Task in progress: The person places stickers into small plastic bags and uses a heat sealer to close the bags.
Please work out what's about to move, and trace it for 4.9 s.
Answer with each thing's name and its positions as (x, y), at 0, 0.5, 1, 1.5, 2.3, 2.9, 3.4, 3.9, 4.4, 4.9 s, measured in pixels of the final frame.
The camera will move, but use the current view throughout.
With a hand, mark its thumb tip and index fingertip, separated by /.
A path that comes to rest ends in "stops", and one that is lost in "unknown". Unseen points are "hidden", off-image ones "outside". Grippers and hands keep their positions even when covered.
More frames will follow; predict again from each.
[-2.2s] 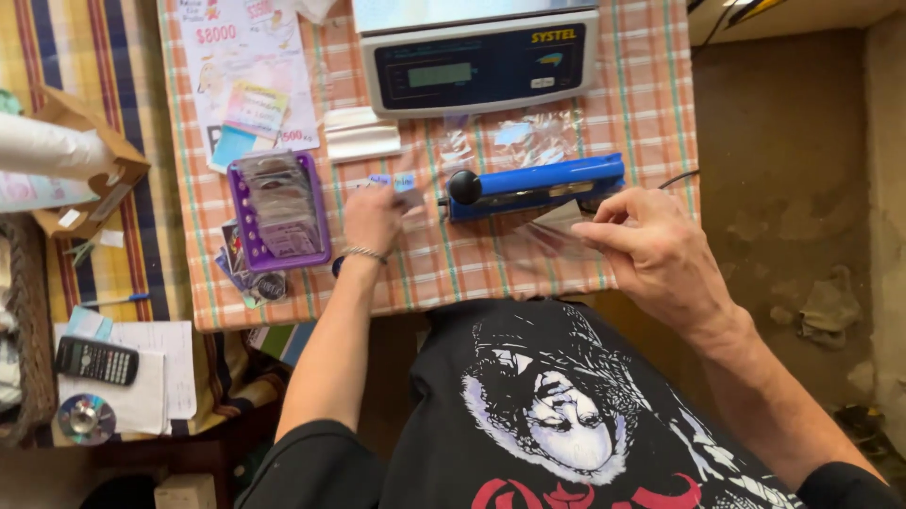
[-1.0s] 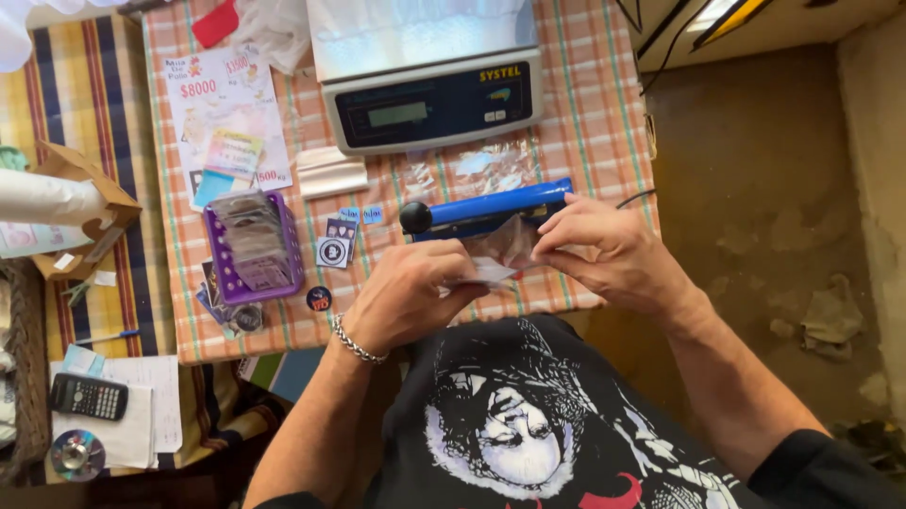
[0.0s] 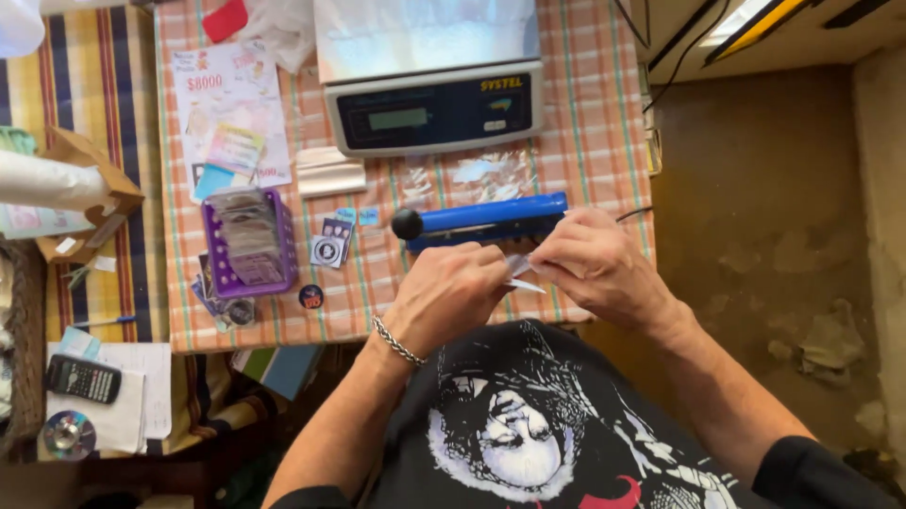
white illustrated sticker: (521, 281) (556, 269) (564, 301) (571, 413) (594, 385) (591, 403) (547, 357) (557, 396) (548, 405) (511, 363)
clear plastic bag: (521, 269) (569, 263) (565, 298) (589, 425) (598, 389) (593, 412) (549, 350) (557, 388) (576, 411) (516, 353)
left hand: (507, 281)/(496, 289) (546, 287)/(543, 294) (556, 306)/(558, 309) (554, 425)/(550, 443) (552, 372)/(560, 383) (570, 351)/(580, 373) (550, 379)/(544, 384) (541, 369)/(541, 371) (557, 408)/(548, 389) (465, 375)/(449, 367)
right hand: (535, 265)/(535, 263) (595, 262)/(587, 264) (573, 311)/(567, 311) (574, 390)/(573, 392) (590, 359)/(592, 363) (614, 392)/(618, 377) (578, 333)/(587, 319) (594, 381)/(607, 369) (688, 405)/(698, 388) (559, 316)/(557, 299)

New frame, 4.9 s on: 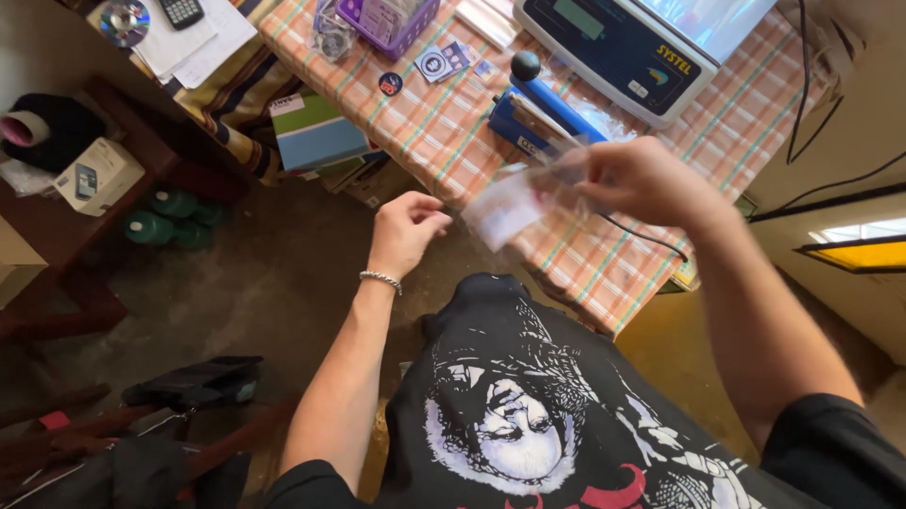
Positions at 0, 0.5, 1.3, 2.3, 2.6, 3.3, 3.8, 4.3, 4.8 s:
white illustrated sticker: (504, 209) (496, 219) (437, 265) (523, 127) (524, 146) (453, 41) (429, 54) (491, 150) (534, 152)
clear plastic bag: (515, 205) (506, 214) (442, 265) (535, 120) (533, 119) (470, 39) (438, 49) (497, 145) (538, 148)
left hand: (447, 219)/(441, 205) (473, 270)/(439, 184) (438, 232)/(438, 228) (497, 123)/(496, 131) (523, 127)/(518, 139) (440, 59)/(443, 62) (421, 54)/(420, 75) (484, 152)/(487, 158) (527, 155)/(530, 161)
right hand: (574, 201)/(584, 191) (535, 244)/(549, 241) (458, 266)/(462, 250) (544, 125)/(551, 111) (533, 137)/(534, 121) (470, 46)/(495, 30) outside (576, 76)/(582, 71) (561, 32)/(561, 11)

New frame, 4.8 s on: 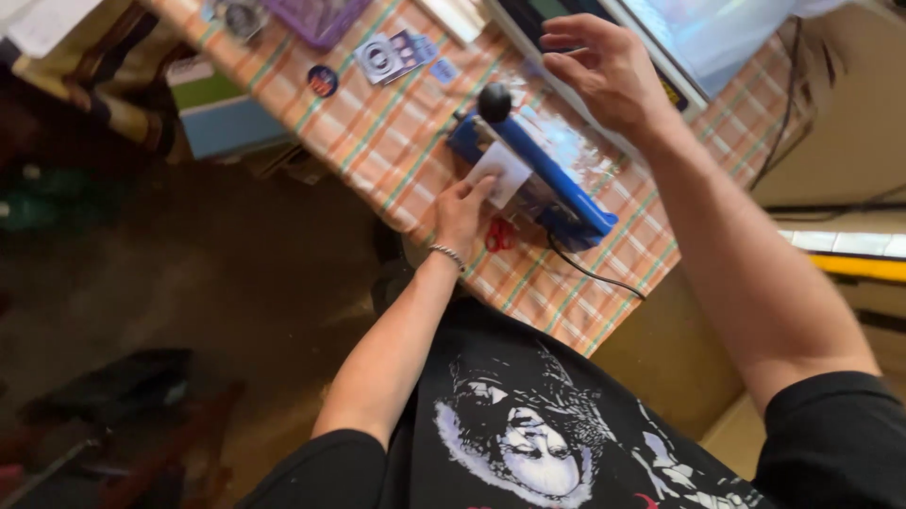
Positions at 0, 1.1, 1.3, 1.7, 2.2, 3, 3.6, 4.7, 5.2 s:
white illustrated sticker: (498, 174) (508, 179) (506, 182) (505, 181) (508, 181) (442, 238) (414, 230) (449, 223) (442, 226)
clear plastic bag: (503, 170) (512, 178) (512, 185) (511, 184) (514, 185) (446, 238) (423, 231) (449, 223) (445, 227)
blue heat sealer: (535, 177) (529, 175) (527, 173) (528, 172) (525, 172) (515, 171) (513, 163) stops
left hand: (490, 178)/(493, 183) (501, 181)/(499, 193) (494, 177)/(495, 189) (490, 170)/(493, 182) (492, 171)/(497, 182) (421, 244)/(432, 247) (392, 236)/(401, 239) (427, 226)/(432, 231) (427, 236)/(425, 225)
right hand: (543, 60)/(544, 29) (477, 99)/(486, 105) (474, 102)/(484, 105) (474, 103)/(486, 104) (476, 101)/(487, 106) (480, 92)/(483, 103) (527, 144)/(533, 146) (423, 186)/(405, 175) (465, 218)/(466, 214)

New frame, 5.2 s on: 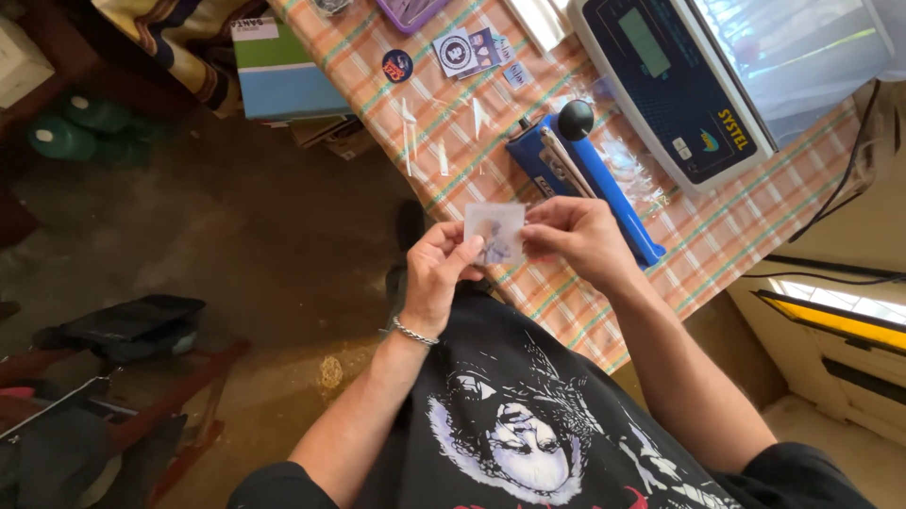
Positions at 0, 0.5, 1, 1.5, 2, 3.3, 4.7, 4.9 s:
white illustrated sticker: (494, 233) (440, 157) (558, 188) (561, 194) (559, 197) (452, 232) outside outside
clear plastic bag: (497, 235) (441, 157) (561, 188) (563, 194) (560, 196) (452, 232) outside outside
left hand: (478, 240)/(475, 229) (431, 169)/(435, 180) (547, 195)/(549, 205) (550, 202)/(553, 207) (549, 203)/(551, 213) (435, 241)/(438, 247) (313, 164)/(301, 166) (367, 174)/(353, 170)
right hand: (520, 231)/(521, 227) (565, 88)/(580, 45) (574, 134)/(567, 111) (559, 128)/(552, 110) (552, 129)/(550, 113) (555, 127)/(554, 110) (640, 155)/(637, 153) (594, 147)/(591, 162)

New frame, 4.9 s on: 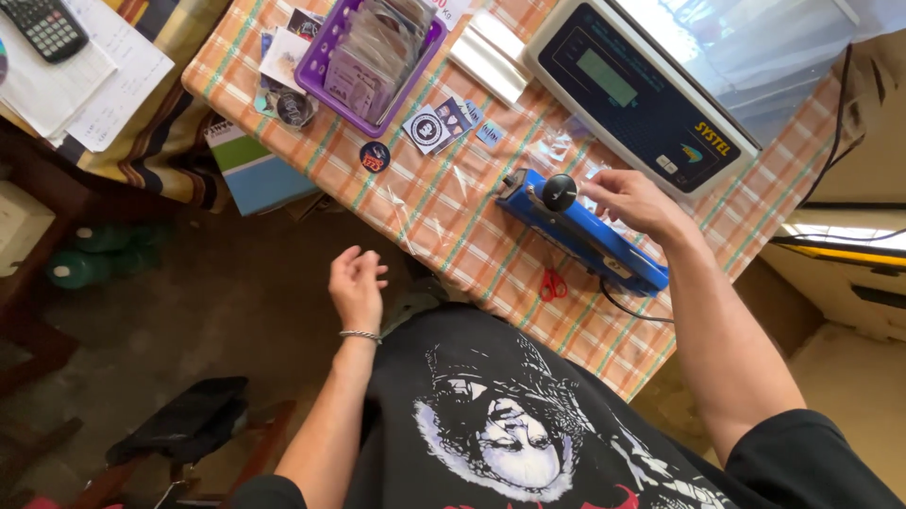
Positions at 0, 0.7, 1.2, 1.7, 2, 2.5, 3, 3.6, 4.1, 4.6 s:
clear plastic bag: (428, 209) (428, 209) (439, 229) (428, 271) (461, 274) (513, 301) (545, 258) (528, 250) (552, 259) (620, 301)
dark rectangular sticker: (450, 119) (450, 119) (450, 119) (450, 119) (450, 119) (450, 119) (450, 119) (464, 108) (492, 114) (647, 285)
left hand: (372, 254)/(357, 250) (400, 253)/(381, 244) (419, 250)/(415, 247) (410, 284)/(401, 260) (434, 257)/(434, 256) (471, 276)/(474, 289) (460, 181)/(449, 178) (461, 104)/(457, 100) (484, 108)/(468, 98) (632, 262)/(628, 277)
right hand: (582, 187)/(583, 198) (611, 179)/(622, 124) (533, 311)/(529, 274) (448, 253)/(453, 250) (488, 255)/(493, 252) (554, 270)/(549, 254) (532, 279)/(534, 267) (544, 299)/(542, 292) (563, 298)/(551, 295) (585, 296)/(580, 297)

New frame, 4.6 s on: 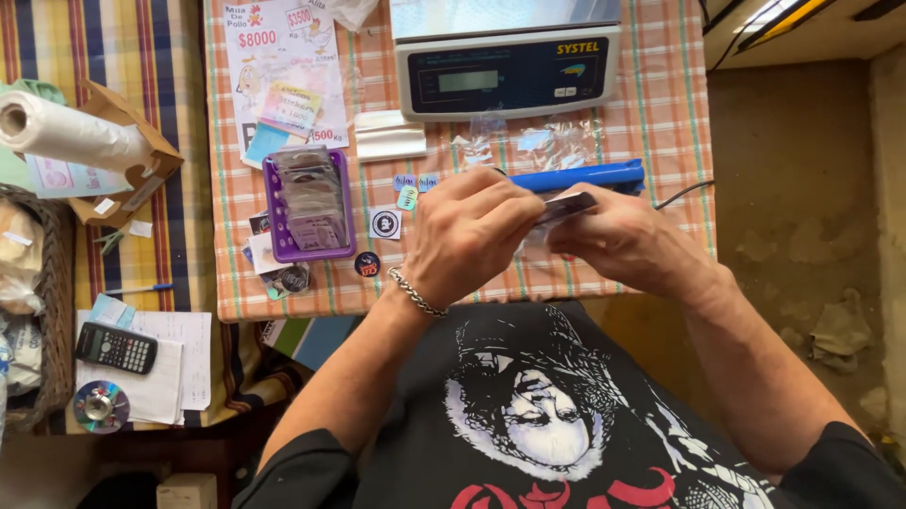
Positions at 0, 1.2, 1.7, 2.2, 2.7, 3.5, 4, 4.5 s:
clear plastic bag: (549, 233) (557, 247) (536, 213) (523, 247) (516, 261) (506, 239) (461, 225) (430, 196)
dark rectangular sticker: (565, 206) (550, 228) (540, 222) (534, 257) (512, 264) (510, 252) (471, 232) (445, 207)
left hand: (537, 202)/(546, 213) (536, 235)/(522, 238) (507, 231)/(507, 229) (509, 297)/(461, 221) (494, 269)/(493, 265) (469, 255)/(464, 242) (447, 250)/(448, 250) (398, 223)/(427, 227)
right hand: (557, 241)/(554, 246) (540, 202)/(538, 203) (548, 227)/(553, 200) (546, 255)/(551, 241) (534, 261)/(538, 250) (528, 248)/(532, 239) (492, 224)/(492, 220) (470, 197)/(475, 190)

